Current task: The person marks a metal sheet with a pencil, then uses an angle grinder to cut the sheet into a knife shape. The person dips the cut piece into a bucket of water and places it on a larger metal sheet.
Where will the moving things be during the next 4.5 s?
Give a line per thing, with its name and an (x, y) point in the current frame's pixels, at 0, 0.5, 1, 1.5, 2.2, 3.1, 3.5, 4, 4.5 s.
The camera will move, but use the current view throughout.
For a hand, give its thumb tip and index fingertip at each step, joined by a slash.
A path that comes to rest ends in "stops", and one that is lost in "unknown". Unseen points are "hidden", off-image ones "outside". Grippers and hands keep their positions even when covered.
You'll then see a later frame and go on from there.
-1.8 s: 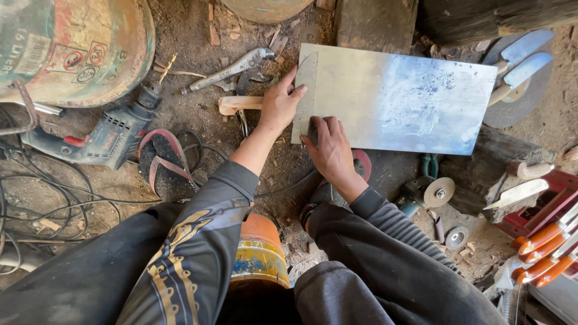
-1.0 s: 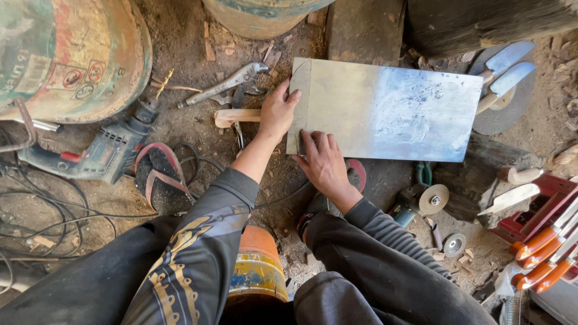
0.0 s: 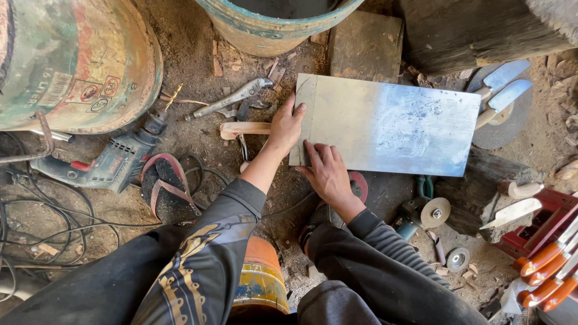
rectangular metal sheet: (384, 125) (383, 126) (385, 126) (383, 127) (388, 129) (387, 132) (371, 139) (369, 113) (386, 120)
metal try square: hidden hidden hidden hidden (333, 205) (375, 252) (389, 271) (407, 272) (407, 272)
left hand: (304, 105)/(293, 92) (303, 107)/(295, 94) (304, 109)/(297, 95) (304, 108)/(304, 103) (305, 108)/(306, 108) (300, 103)/(293, 96) (299, 117)/(297, 113) (307, 96)/(299, 99) (323, 83)/(319, 85)
right hand: (299, 168)/(308, 139) (299, 169)/(311, 140) (300, 169)/(313, 141) (300, 171)/(311, 142) (321, 180)/(335, 153) (377, 210)/(389, 199) (409, 262)/(417, 258) (396, 307)/(397, 307) (416, 231)/(420, 227)

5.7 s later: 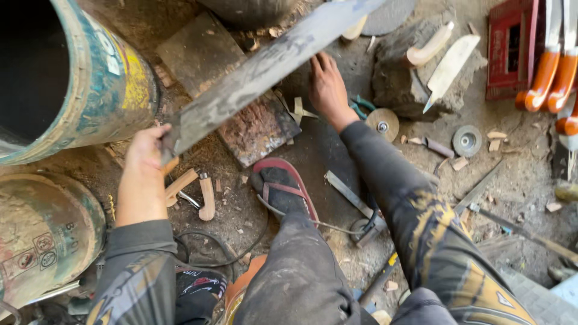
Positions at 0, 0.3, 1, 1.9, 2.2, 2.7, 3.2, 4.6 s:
rectangular metal sheet: (271, 68) (276, 72) (234, 84) stops
yellow pencil: hidden hidden (214, 170) (200, 155) (203, 154) (202, 155) (203, 153) (196, 157)
left hand: (166, 124)/(170, 123) (176, 130)/(181, 128) (176, 132)/(179, 130) (180, 134)/(188, 130) (168, 137)/(184, 129) (173, 136)/(185, 129) (172, 136)/(185, 128) (177, 132)/(188, 134)
right hand: (313, 75)/(312, 58) (295, 48)/(294, 31) (212, 176)/(210, 164) (194, 164)/(196, 150) (195, 160)/(201, 151) (195, 161)/(202, 152) (196, 161)/(203, 152) (191, 162)/(185, 144)

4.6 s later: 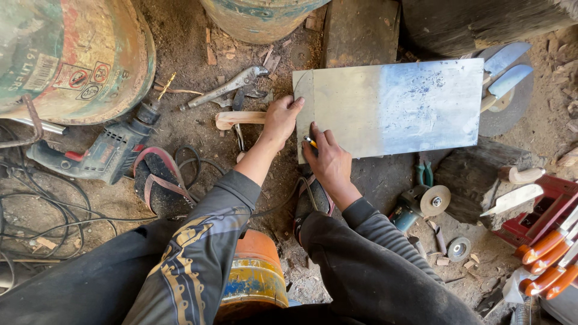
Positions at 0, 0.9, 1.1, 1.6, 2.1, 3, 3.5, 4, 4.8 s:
yellow pencil: (312, 143) (315, 146) (315, 146) (316, 149) (378, 157) (329, 89) (329, 107) (331, 157) (334, 167)
right hand: (304, 142)/(314, 123) (306, 145)/(315, 125) (306, 146)/(315, 126) (306, 147)/(315, 126) (370, 142)/(360, 137) (322, 88)/(326, 86) (323, 108)/(329, 103) (325, 159)/(332, 156) (326, 166)/(332, 162)

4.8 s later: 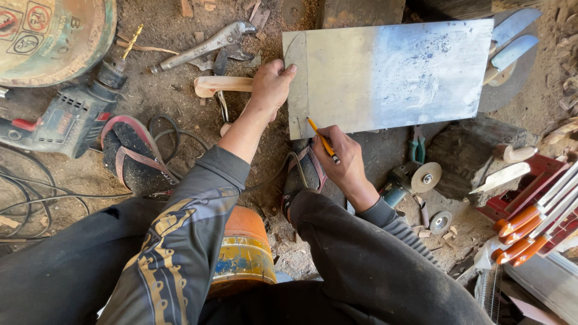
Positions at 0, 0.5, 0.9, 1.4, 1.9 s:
yellow pencil: (323, 140) (320, 138) (322, 138) (318, 141) (324, 160)
right hand: (315, 139)/(321, 134) (312, 139)/(317, 134) (314, 137)/(320, 133) (309, 141)/(315, 136) (315, 160)/(321, 158)

